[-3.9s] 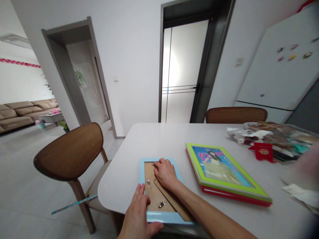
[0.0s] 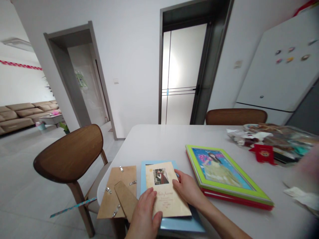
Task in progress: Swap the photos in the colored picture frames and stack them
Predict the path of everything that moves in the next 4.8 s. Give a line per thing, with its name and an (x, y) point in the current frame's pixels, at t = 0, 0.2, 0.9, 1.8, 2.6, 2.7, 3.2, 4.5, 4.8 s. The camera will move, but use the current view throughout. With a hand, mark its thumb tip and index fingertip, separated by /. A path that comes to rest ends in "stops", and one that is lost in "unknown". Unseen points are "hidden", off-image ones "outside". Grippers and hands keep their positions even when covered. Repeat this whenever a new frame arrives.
brown backing board with stand: (120, 191) (120, 191) (121, 190) (164, 189) (166, 189) (166, 189) (163, 188) stops
left hand: (156, 213)/(157, 193) (160, 216)/(160, 197) (111, 212)/(112, 195) (161, 218)/(160, 202) (167, 231)/(161, 218) (166, 231)/(161, 217) (163, 232)/(160, 217) (163, 234)/(160, 216) (161, 232)/(160, 214)
right hand: (176, 179)/(169, 171) (174, 181)/(173, 179) (123, 218)/(122, 196) (179, 199)/(172, 190) (176, 180)/(174, 187) (177, 182)/(174, 188) (159, 186)/(156, 189) (160, 191)/(157, 194) (173, 215)/(163, 221)

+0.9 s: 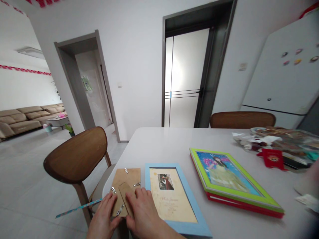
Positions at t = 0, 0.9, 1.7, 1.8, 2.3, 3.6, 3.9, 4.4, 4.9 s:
light blue picture frame: (170, 195) (168, 193) (171, 194) (171, 194) (168, 193) (168, 196) (167, 194) (174, 172) (227, 155)
brown backing board with stand: (125, 191) (168, 191) (170, 192) (170, 192) (167, 191) (167, 193) (167, 192) (173, 163) hidden
pink portrait photo with cream paper insert: (170, 193) hidden hidden hidden hidden hidden hidden hidden (227, 155)
left hand: (115, 213)/(116, 196) (165, 221)/(164, 205) (171, 234)/(165, 220) (170, 234)/(165, 220) (167, 235)/(164, 220) (167, 237)/(164, 219) (166, 235)/(164, 217) (176, 202)/(171, 199) (210, 168)/(196, 157)
right hand: (128, 219)/(127, 198) (183, 202)/(176, 193) (180, 183)/(178, 190) (181, 185)/(178, 191) (163, 188)/(159, 192) (164, 193)/(161, 196) (178, 218)/(167, 224) (192, 190)/(184, 185) (242, 162)/(233, 157)

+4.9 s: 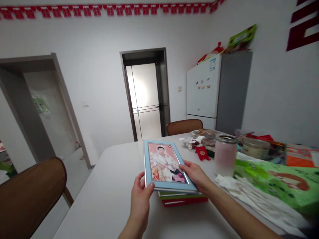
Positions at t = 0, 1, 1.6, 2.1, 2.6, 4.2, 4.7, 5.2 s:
light blue picture frame: (166, 164) (131, 167) (129, 164) (129, 164) (129, 164) (143, 235) (143, 234) (140, 233)
pink portrait photo with cream paper insert: (166, 163) (131, 165) (128, 163) stops
lime green picture frame: (177, 193) (133, 181) (129, 170) stops
red picture frame: (183, 200) (133, 186) stops
left hand: (153, 180)/(146, 172) (123, 185)/(124, 176) unknown

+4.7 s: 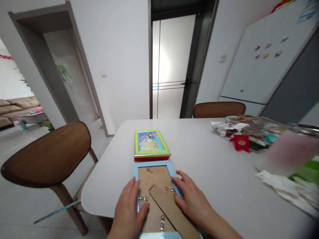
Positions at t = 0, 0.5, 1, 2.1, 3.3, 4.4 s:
light blue picture frame: (160, 199) (157, 198) (157, 198) (158, 197) (162, 195) (172, 195)
brown backing board with stand: (160, 198) (157, 197) (156, 198) (157, 196) (112, 195) (108, 196)
pink portrait photo with cream paper insert: (149, 137) (149, 137) (149, 137) (149, 137) (149, 137) (136, 201)
left hand: (144, 204)/(141, 184) (138, 201)/(136, 183) (137, 201)/(136, 183) (136, 201)/(135, 182) (100, 188)/(96, 178) (118, 212)/(114, 199)
right hand: (178, 192)/(171, 179) (162, 180)/(157, 178) (149, 187)/(145, 175) (162, 217)/(156, 208) (179, 185)/(175, 167) (187, 183)/(185, 172)

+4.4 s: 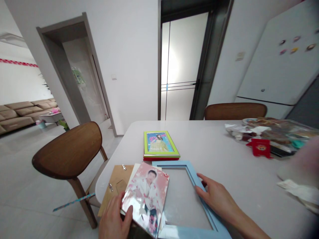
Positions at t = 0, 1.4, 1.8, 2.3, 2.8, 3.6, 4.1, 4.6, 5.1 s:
brown backing board with stand: (120, 189) (120, 189) (120, 189) (120, 189) (126, 186) (179, 190) stops
pink portrait photo with cream paper insert: (146, 197) (180, 188) (182, 192) (180, 193) (179, 193) hidden hidden hidden hidden
left hand: (129, 205)/(126, 193) (155, 195)/(149, 180) (173, 227)/(173, 205) (158, 226)/(161, 203) (120, 210)/(122, 196) (178, 223)/(178, 209) outside/(176, 214) outside/(174, 222) outside/(174, 222)
right hand: (198, 184)/(196, 173) (188, 173)/(183, 164) (191, 175)/(187, 166) (187, 182)/(182, 174) (135, 207)/(136, 188) (199, 215)/(190, 200) (196, 188)/(189, 183) (195, 187)/(191, 190) (173, 169)/(170, 169)

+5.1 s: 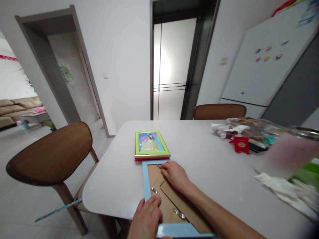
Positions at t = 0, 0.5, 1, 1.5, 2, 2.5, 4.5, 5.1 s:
light blue picture frame: (169, 193) (169, 192) (170, 192) (169, 191) (170, 191) (170, 193) (210, 183) (210, 171)
brown backing board with stand: (169, 192) (169, 191) (169, 192) (169, 190) (169, 191) (169, 192) (206, 179) hidden
left hand: outside/(164, 223) outside/(165, 219) outside/(165, 222) outside/(164, 223) outside/(164, 221) outside/(164, 224) (217, 231)/(202, 214) (195, 196)/(190, 176)
right hand: (164, 169)/(161, 169) (159, 163)/(159, 164) (156, 189)/(153, 189) (163, 185)/(157, 183) (160, 164)/(162, 166) (172, 192)/(172, 197) unknown

